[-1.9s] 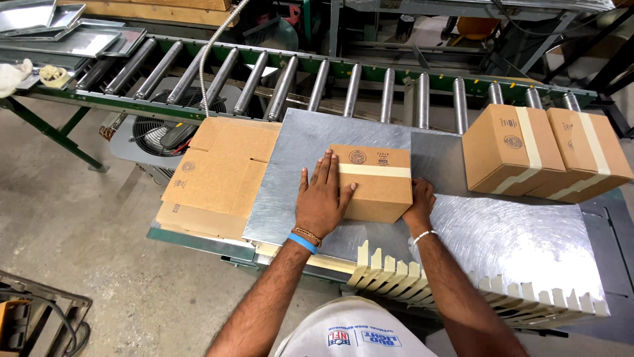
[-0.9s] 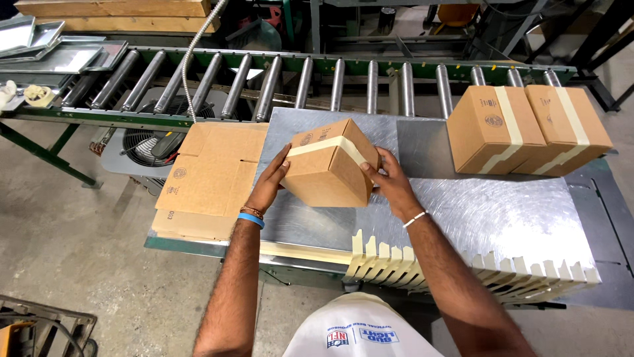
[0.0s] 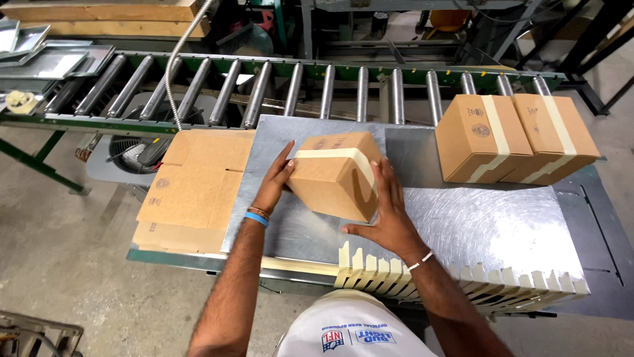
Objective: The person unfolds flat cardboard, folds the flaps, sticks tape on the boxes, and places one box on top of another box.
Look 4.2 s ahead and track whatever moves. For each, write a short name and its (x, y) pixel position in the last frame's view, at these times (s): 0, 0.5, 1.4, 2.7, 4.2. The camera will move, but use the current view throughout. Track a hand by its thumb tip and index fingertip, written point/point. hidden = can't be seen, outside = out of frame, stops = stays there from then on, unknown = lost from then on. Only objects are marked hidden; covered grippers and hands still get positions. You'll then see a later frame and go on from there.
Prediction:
taped cardboard box: (335, 176) (377, 156) (388, 150) (415, 135) (475, 58)
left hand: (291, 162)/(294, 144) (338, 145)/(325, 154) (376, 148)/(352, 134) (407, 167)/(381, 137) (453, 86)/(412, 74)
right hand: (343, 236)/(375, 162) (371, 212)/(395, 173) (394, 180)/(395, 162) (465, 187)/(457, 169) (452, 141)/(493, 108)

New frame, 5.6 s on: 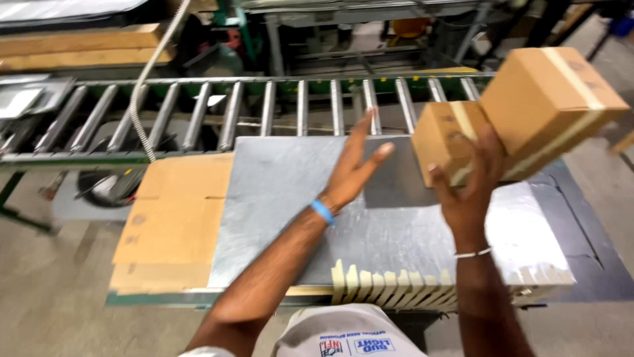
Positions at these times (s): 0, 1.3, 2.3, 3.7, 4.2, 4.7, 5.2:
foldable cardboard box: (173, 210) (173, 205) (313, 249) (356, 191) (353, 192) (353, 198) (352, 205)
left hand: (391, 149)/(377, 109) (111, 233)/(100, 240) (228, 214)/(247, 216) (335, 197)/(329, 161) (333, 193)/(328, 166) (350, 272)/(346, 251) (342, 258)/(342, 255)
right hand: (431, 164)/(465, 137) (337, 236)/(343, 210) (399, 270)/(370, 244) (374, 189)/(384, 156) (373, 191)/(354, 166) (376, 191)/(349, 175) (376, 190)/(352, 176)

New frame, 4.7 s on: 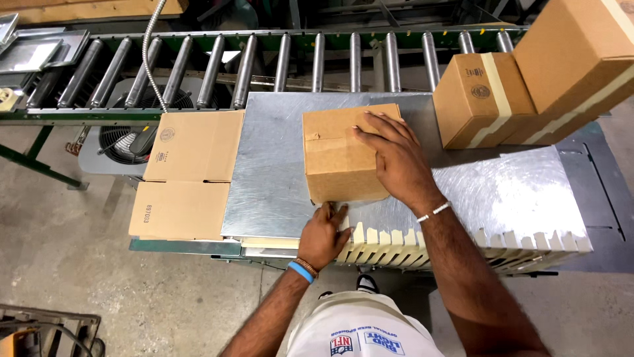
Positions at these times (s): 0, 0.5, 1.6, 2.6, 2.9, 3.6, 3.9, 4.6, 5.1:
strip of masking tape: (344, 233) (345, 240) (345, 267) (356, 235) (378, 156) (347, 141) (344, 138) stops
left hand: (351, 231)/(348, 211) (345, 218)/(345, 215) (342, 280)/(341, 280) (347, 220)/(338, 211) (347, 130)/(333, 120) (294, 142)/(281, 144) (288, 144)/(276, 147) (300, 146)/(288, 154) (285, 135)/(282, 115)
right hand: (380, 149)/(353, 132) (380, 148)/(355, 133) (376, 146)/(352, 129) (375, 147)/(350, 134) (375, 122)/(356, 129) (364, 140)/(383, 150) (364, 139)/(381, 147) (366, 129)/(383, 139) (363, 130)/(378, 139)

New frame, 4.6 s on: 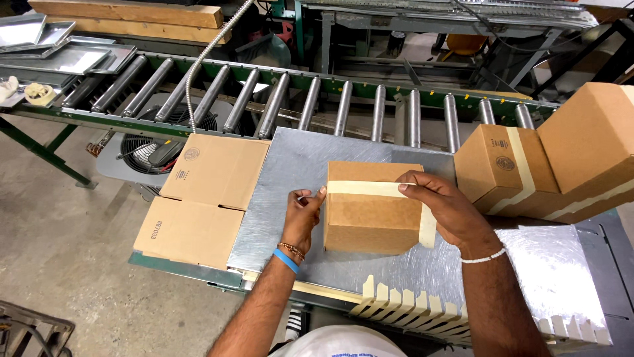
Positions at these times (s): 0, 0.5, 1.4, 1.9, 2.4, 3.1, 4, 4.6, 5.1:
strip of masking tape: (374, 188) (374, 188) (381, 188) (383, 177) (383, 188) (378, 189) (378, 191) (375, 189) (372, 204)
left hand: (324, 188)/(310, 193) (316, 178)/(314, 158) (346, 206)/(346, 173) (346, 205)/(345, 172) (346, 204)/(345, 173) (344, 206)/(343, 165) (366, 216)/(340, 178) (362, 215)/(333, 177) (347, 225)/(321, 184)
right hand: (398, 186)/(414, 199) (395, 187)/(409, 198) (426, 188)/(443, 197) (413, 172)/(425, 178) (431, 191)/(441, 197) (420, 193)/(430, 201) (409, 196)/(409, 203) (418, 211)/(408, 210) (451, 202)/(429, 189)

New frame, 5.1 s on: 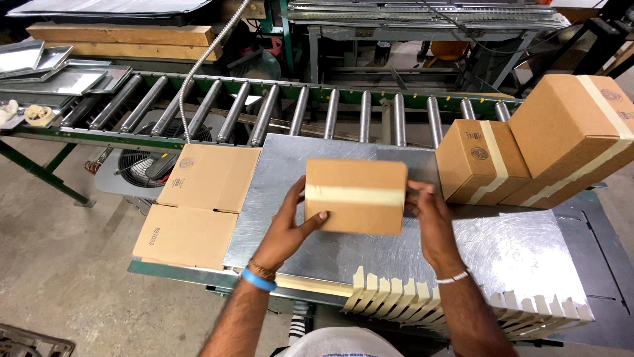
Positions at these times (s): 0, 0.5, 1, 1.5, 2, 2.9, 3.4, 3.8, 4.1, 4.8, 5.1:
foldable cardboard box: (356, 195) (353, 218) (355, 219) (355, 218) (354, 213) (352, 222) (351, 215) stops
strip of masking tape: (357, 288) (357, 288) (357, 288) (357, 288) (357, 288) (357, 288) (357, 288) (356, 290) (357, 291) (349, 306) (345, 313)
left hand: (331, 214)/(306, 179) (297, 209)/(302, 210) (308, 209)/(306, 192) (317, 215)/(312, 186) (334, 225)/(339, 212) (343, 234)/(331, 202) (364, 275)/(359, 269) (361, 275)/(364, 263) (362, 271)/(363, 263) (364, 287)/(359, 272) (355, 281)/(362, 277)
right hand: (428, 189)/(409, 180) (410, 222)/(398, 216) (402, 215)/(399, 205) (375, 226)/(380, 190) (372, 225)/(382, 170) (373, 216)/(377, 208) (363, 216)/(373, 203) (362, 216)/(373, 205) (363, 216)/(373, 205) (363, 216)/(373, 204) (362, 215)/(367, 203)

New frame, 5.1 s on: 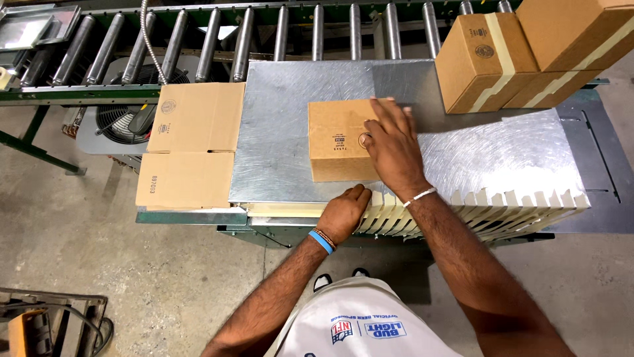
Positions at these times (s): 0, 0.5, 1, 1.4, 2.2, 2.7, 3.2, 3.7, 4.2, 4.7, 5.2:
strip of masking tape: (351, 235) (344, 245) (341, 211) (355, 140) (338, 126) (341, 126) (342, 126) (341, 114) (352, 112) (353, 126) (351, 127)
left hand: (360, 205)/(365, 200) (344, 274)/(351, 267) (343, 172)/(334, 161) (326, 106)/(313, 105) (298, 119)/(289, 124) (300, 122)/(292, 127) (300, 125)/(290, 127) (330, 144)/(323, 120) (329, 143)/(322, 122) (329, 144)/(323, 120) (333, 142)/(324, 112)
right hand: (361, 137)/(366, 124) (369, 143)/(347, 121) (357, 139)/(340, 128) (362, 118)/(352, 133) (355, 133)/(368, 144) (356, 131)/(368, 141) (355, 132)/(367, 142) (368, 100)/(377, 115) (388, 107)/(398, 110) (394, 126)/(403, 131) (391, 126)/(401, 137)

